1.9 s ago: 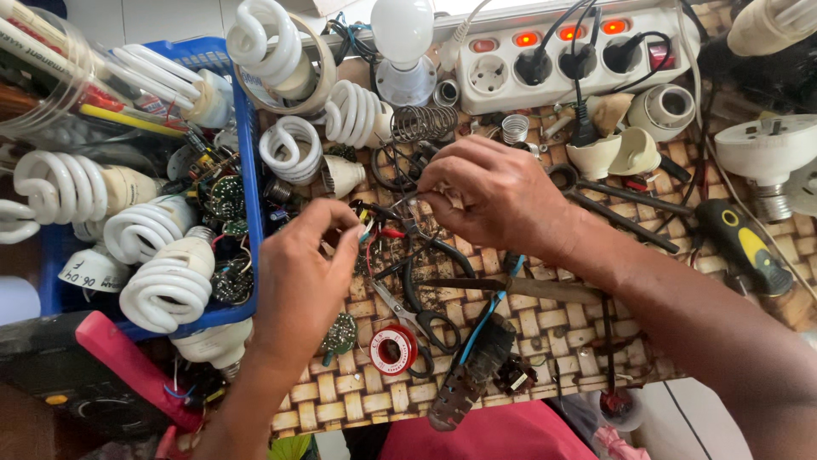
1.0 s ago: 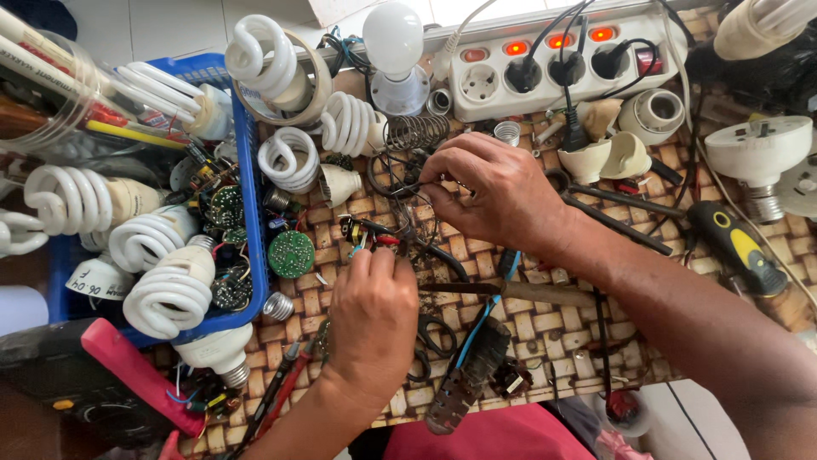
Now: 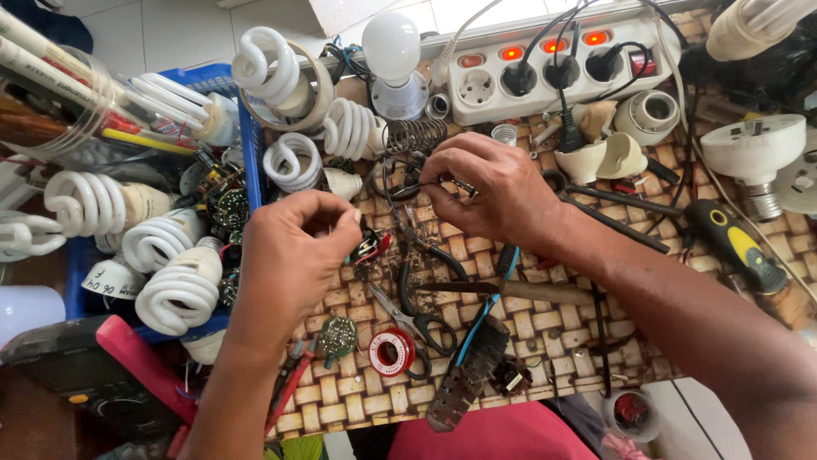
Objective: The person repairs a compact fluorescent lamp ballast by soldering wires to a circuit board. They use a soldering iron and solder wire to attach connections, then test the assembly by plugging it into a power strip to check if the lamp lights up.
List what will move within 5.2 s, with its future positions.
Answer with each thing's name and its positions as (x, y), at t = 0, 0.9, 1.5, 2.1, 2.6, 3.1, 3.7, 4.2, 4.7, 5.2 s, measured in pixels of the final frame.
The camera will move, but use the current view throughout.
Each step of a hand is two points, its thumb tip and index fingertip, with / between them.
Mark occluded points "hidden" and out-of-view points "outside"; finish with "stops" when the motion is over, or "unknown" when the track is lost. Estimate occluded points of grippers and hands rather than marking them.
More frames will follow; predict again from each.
small ballast circuit board with blue capacitor and short leads: (363, 245) (366, 246) (369, 246) (346, 250) (363, 240) (359, 261) (362, 254) (345, 214) (370, 197) (372, 192)
black power plug with cord: (517, 78) (517, 78) (517, 78) (517, 78) (517, 78) (517, 78) (517, 78) (517, 78) (523, 67) (547, 45)
thin black test wire with bare tip: (411, 187) (391, 203) (392, 202) (408, 211) (429, 200) (432, 206) (428, 215) hidden hidden hidden
left hand: (360, 222)/(360, 222) (359, 191)/(363, 190) (363, 194)/(366, 195) (354, 242)/(359, 241) (388, 279)/(385, 274) (346, 278)/(338, 250) (380, 276)/(371, 266) (354, 234)/(351, 223) (390, 216)/(386, 210) (385, 209)/(381, 203)
right hand: (423, 180)/(425, 178) (397, 217)/(399, 218) (394, 218)/(399, 218) (419, 212)/(424, 214) (449, 208)/(449, 207) (439, 200)/(449, 200) (433, 213)/(450, 215) (481, 139)/(483, 151) (509, 71)/(502, 59) (561, 20)/(553, 4)

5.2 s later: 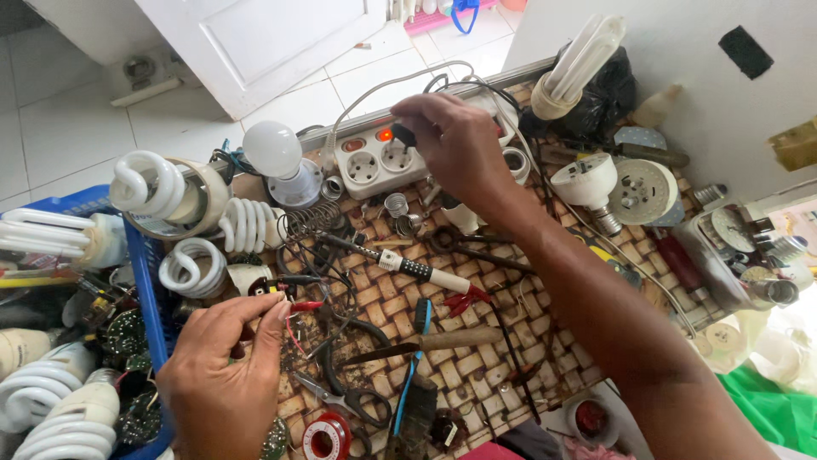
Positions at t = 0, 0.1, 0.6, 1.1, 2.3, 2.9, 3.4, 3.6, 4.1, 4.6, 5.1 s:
small ballast circuit board with blue capacitor and short leads: (267, 291) (269, 292) (273, 301) (266, 300) (236, 306) (237, 310) (258, 312) (261, 312) (261, 312) (263, 314) (282, 309)
black power plug with cord: (405, 133) (402, 135) (397, 144) (389, 153) stops
thin black test wire with bare tip: hidden hidden hidden hidden (326, 280) (328, 289) (285, 296) (274, 301) (273, 302) (292, 305) (303, 296)
left hand: (282, 305)/(278, 300) (283, 306)/(274, 299) (288, 309)/(278, 306) (273, 312)/(271, 312) (229, 320)/(230, 323) (229, 318)/(231, 323) (266, 321)/(264, 323) (274, 323)/(271, 323) (276, 323)/(275, 323) (277, 324)/(277, 324) (297, 315)/(300, 313)
right hand: (409, 114)/(399, 103) (401, 126)/(390, 114) (388, 140)/(380, 129) (386, 160)/(378, 148) (357, 294)/(357, 291) (383, 293)/(345, 279) (318, 298)/(308, 288) (307, 296)/(299, 292) (301, 302)/(301, 297) (320, 306)/(317, 297) (328, 313)/(327, 309)

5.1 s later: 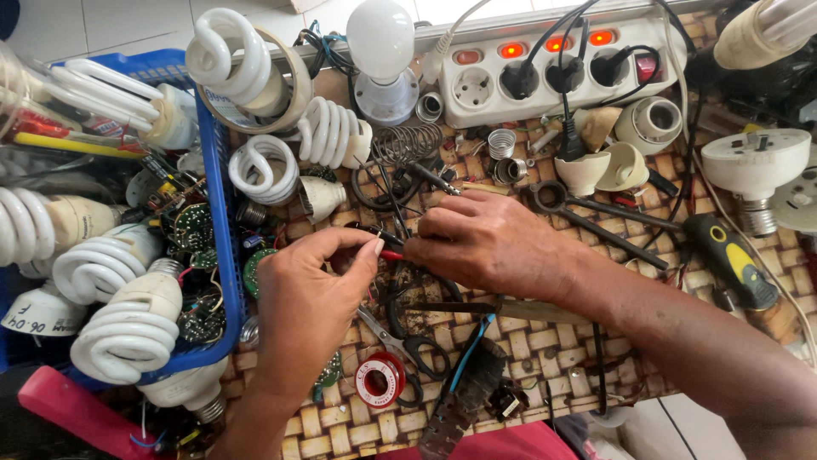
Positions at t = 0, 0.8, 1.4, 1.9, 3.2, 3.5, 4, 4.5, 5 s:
small ballast circuit board with blue capacitor and short leads: (363, 238) (338, 241) (323, 244) (324, 247) (311, 262) stops
black alligator clip on a lead: (382, 301) (382, 301) (382, 301) hidden (402, 261) (404, 253) (362, 235) (369, 233) (379, 233)
thin black test wire with bare tip: (403, 233) (429, 192) (406, 212) (406, 212) (406, 212) (406, 212) (408, 215) (411, 219) (405, 210)
left hand: (376, 248)/(379, 246) (329, 248)/(328, 245) (312, 249)/(310, 251) (310, 252)/(309, 254) (373, 295)/(359, 281) (417, 276)/(398, 255) (377, 261)/(354, 232) (378, 259)/(360, 234) (385, 255)/(368, 233)
right hand: (412, 254)/(411, 249) (440, 220)/(437, 210) (430, 244)/(411, 239) (374, 313)/(383, 291) (414, 264)/(409, 248) (414, 260)/(412, 237) (441, 240)/(413, 226) (425, 215)/(422, 206) (424, 209)/(417, 203)

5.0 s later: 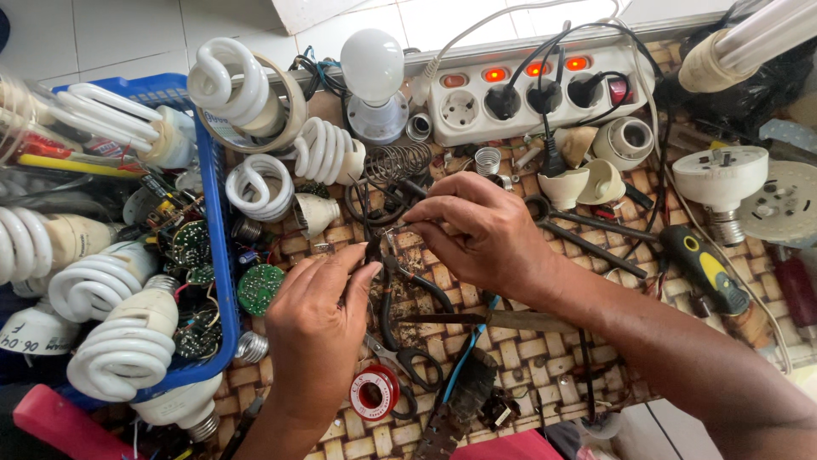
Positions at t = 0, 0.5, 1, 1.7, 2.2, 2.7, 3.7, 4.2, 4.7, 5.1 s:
black power plug with cord: (502, 101) (502, 101) (508, 98) (529, 78) (542, 78) (520, 72) (515, 91) (507, 97) stops
black alligator clip on a lead: (373, 248) (371, 250) (382, 244) (404, 241) (404, 240) (395, 241) (458, 201) (449, 198) (382, 215) (383, 218)
thin black test wire with bare tip: (397, 226) (416, 230) (419, 243) (419, 243) (419, 243) (419, 243) hidden hidden (419, 238) (404, 247)
left hand: (378, 269)/(362, 248) (374, 265)/(362, 250) (390, 267)/(374, 239) (411, 250)/(398, 232) (405, 245)/(397, 229) (398, 252)/(388, 233) (456, 218)/(447, 196) (449, 210)/(438, 193) (384, 233)/(374, 210) (382, 229)/(374, 209)
right hand: (415, 224)/(409, 219) (425, 232)/(425, 223) (505, 100)/(513, 101) (535, 68)/(546, 64) (552, 57)/(535, 54) (522, 65)/(524, 57) (511, 87)/(526, 90) (502, 99)/(518, 101) (443, 232)/(420, 224) (428, 261)/(411, 256)

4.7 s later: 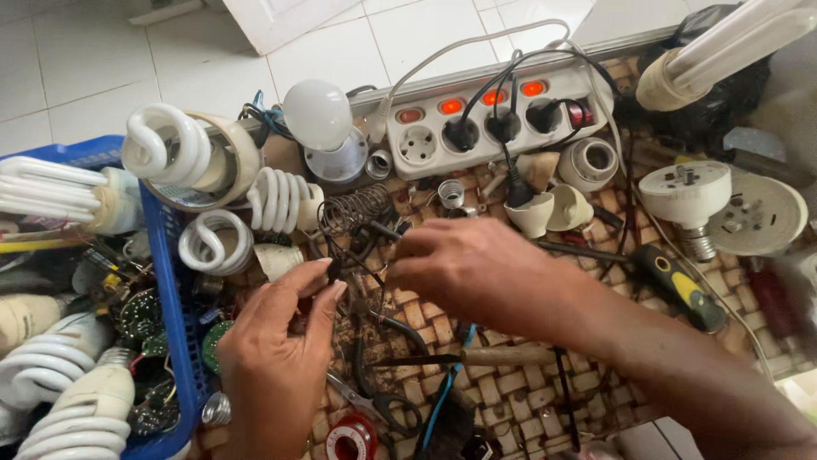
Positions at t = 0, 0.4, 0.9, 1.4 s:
black alligator clip on a lead: (334, 270) (336, 272) (346, 277) (351, 278)
left hand: (338, 288)/(325, 266) (336, 284)/(325, 265) (345, 292)/(337, 273) (347, 291)/(342, 273)
right hand: (402, 278)/(377, 272) (393, 303)/(375, 301) (392, 260)/(383, 253) (389, 266)/(382, 258)

